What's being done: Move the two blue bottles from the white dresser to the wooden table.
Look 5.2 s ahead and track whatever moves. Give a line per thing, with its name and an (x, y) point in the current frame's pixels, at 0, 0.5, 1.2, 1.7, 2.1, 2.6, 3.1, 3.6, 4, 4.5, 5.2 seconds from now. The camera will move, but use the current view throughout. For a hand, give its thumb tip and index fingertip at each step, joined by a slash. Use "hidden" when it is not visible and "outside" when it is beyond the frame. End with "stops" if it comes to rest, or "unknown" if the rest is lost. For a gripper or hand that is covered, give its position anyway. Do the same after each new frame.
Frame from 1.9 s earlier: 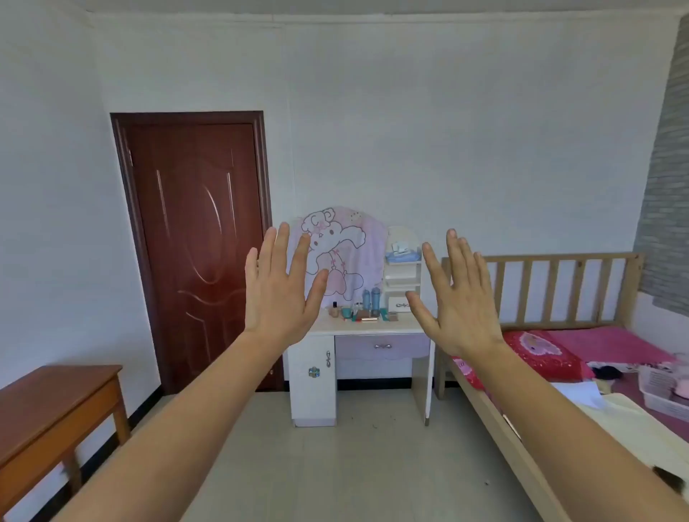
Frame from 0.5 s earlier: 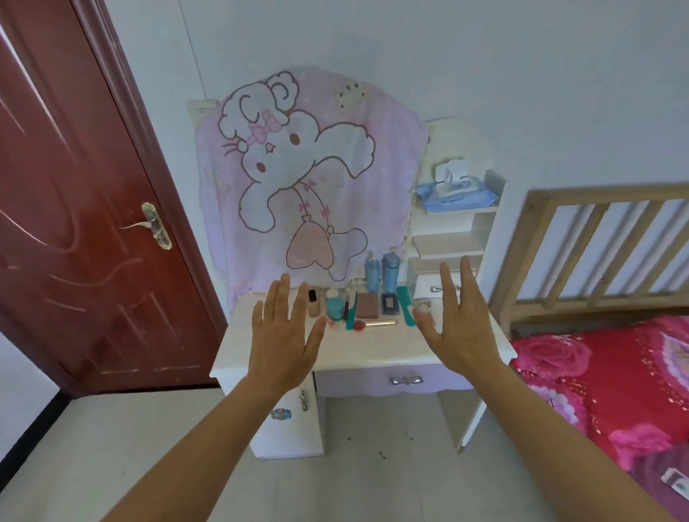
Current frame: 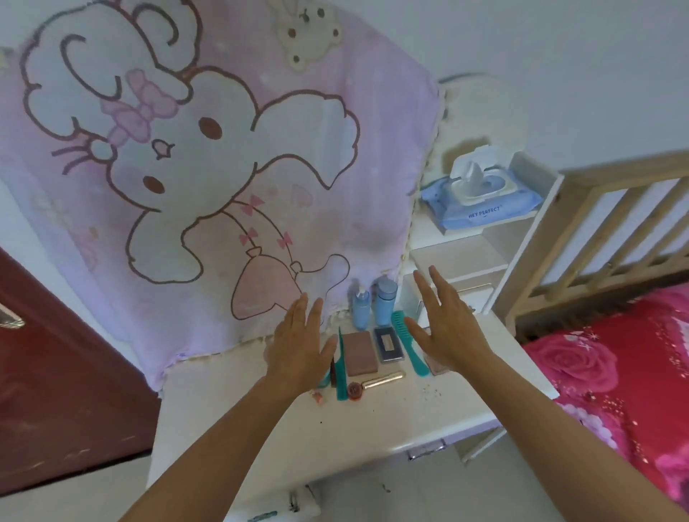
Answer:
blue pump bottle: (361, 308) (361, 308) (341, 298) (158, 333) hidden hidden hidden hidden hidden hidden hidden
blue bottle with wide cap: (384, 301) (384, 301) (386, 285) (261, 288) outside hidden hidden hidden hidden hidden hidden
left hand: (335, 329)/(316, 294) (363, 316)/(344, 302) (355, 302)/(341, 297) (182, 329)/(126, 320) unknown
right hand: (401, 318)/(418, 271) (383, 302)/(395, 268) (377, 290)/(386, 265) (256, 303)/(254, 262) outside unknown

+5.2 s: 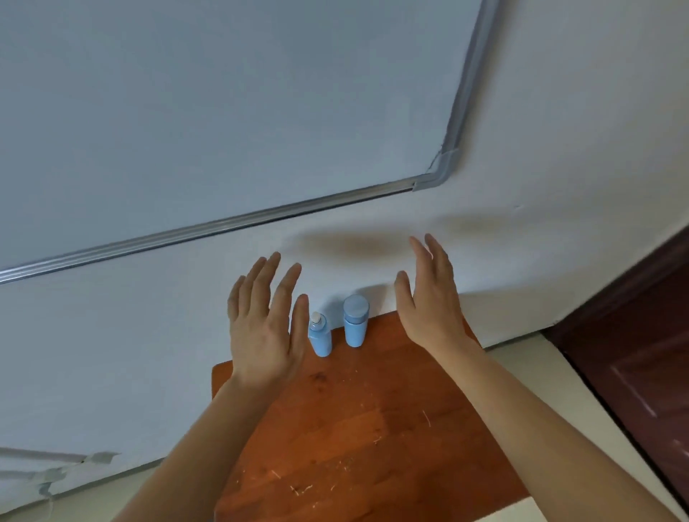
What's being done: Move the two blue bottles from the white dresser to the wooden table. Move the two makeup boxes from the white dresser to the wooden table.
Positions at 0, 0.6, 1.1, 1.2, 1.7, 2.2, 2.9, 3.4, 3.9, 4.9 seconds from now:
left hand: (298, 294)/(294, 267) outside unknown

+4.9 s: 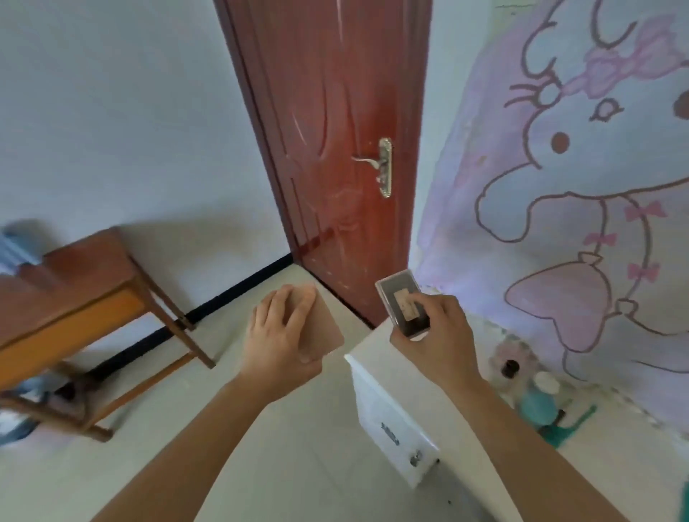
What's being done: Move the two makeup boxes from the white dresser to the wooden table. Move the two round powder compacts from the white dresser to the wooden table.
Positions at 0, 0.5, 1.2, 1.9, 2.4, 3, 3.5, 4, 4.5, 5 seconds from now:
pinkish-brown makeup box: (315, 325) outside outside outside outside outside outside stops
black makeup box with label: (404, 303) (75, 308) outside outside (52, 256) stops
left hand: (322, 361)/(310, 291) outside outside outside outside outside outside (33, 180)/(44, 156) (153, 257)/(179, 227) (359, 321)/(388, 298)
right hand: (399, 336)/(410, 301) (62, 339)/(64, 300) outside outside (28, 260)/(45, 248) (30, 250)/(46, 246) outside/(5, 173) (66, 201)/(80, 179) (186, 326)/(210, 315) (392, 406)/(446, 407)

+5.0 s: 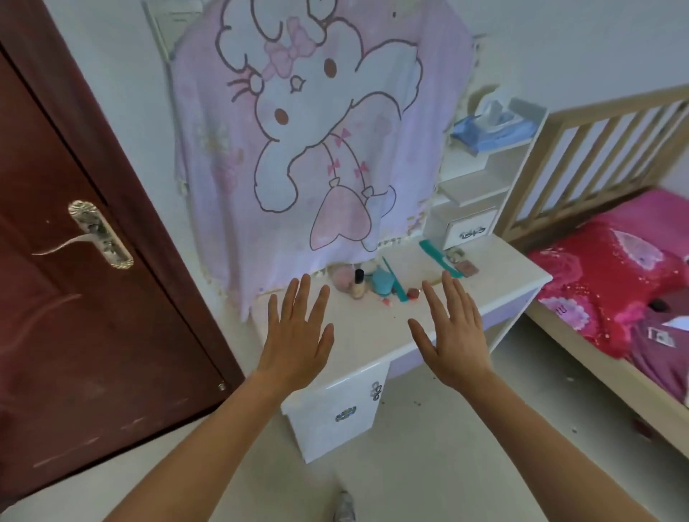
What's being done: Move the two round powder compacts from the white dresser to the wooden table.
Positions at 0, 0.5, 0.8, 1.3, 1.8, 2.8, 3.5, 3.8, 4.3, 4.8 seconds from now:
round pink powder compact: (342, 277) (342, 277) (342, 277) (342, 277) (333, 270) outside hidden hidden hidden hidden
round teal powder compact: (382, 282) (382, 282) (382, 282) (382, 282) (381, 259) (200, 426) hidden hidden hidden hidden
left hand: (327, 324)/(320, 288) (353, 239)/(348, 217) (349, 254)/(343, 236) (345, 287)/(353, 264) (341, 274)/(333, 254) outside unknown
right hand: (415, 321)/(429, 281) (409, 239)/(421, 215) (396, 242)/(394, 226) (382, 276)/(376, 269) (379, 266)/(376, 245) (216, 452)/(150, 430) unknown

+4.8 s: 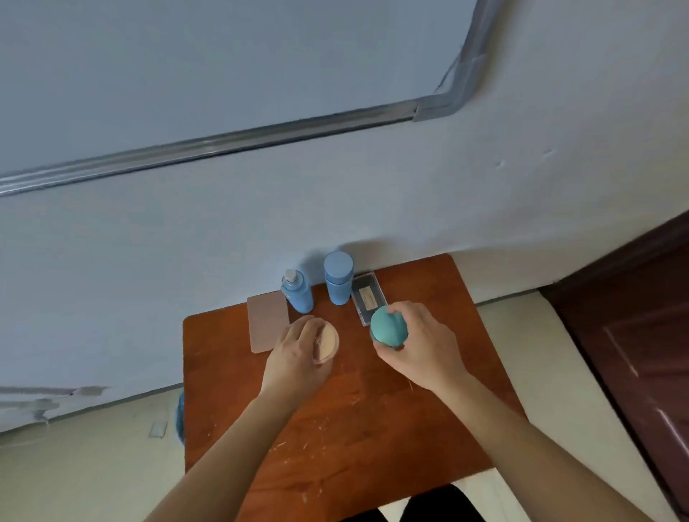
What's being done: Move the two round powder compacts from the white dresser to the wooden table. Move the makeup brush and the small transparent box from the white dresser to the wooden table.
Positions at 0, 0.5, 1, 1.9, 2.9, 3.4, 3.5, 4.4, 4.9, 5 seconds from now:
left hand: (335, 361)/(324, 323) (342, 356)/(333, 323) (389, 290)/(379, 256) unknown
right hand: (373, 345)/(390, 309) (372, 356)/(389, 326) (480, 266)/(484, 232) unknown

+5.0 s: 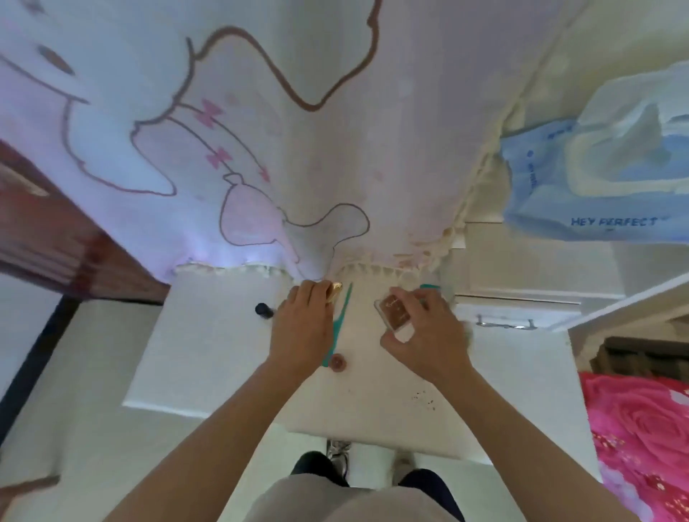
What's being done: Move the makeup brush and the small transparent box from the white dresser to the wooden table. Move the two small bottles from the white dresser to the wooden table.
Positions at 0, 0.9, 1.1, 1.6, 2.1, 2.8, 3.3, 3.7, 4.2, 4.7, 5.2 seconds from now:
gold makeup brush: (334, 290) outside outside outside outside outside outside outside hidden hidden hidden
small transparent square box: (394, 311) outside outside outside outside outside outside outside hidden hidden hidden
left hand: (324, 306)/(327, 292) outside outside outside outside outside outside outside outside outside outside
right hand: (386, 335)/(394, 293) outside outside outside outside outside outside outside outside outside outside

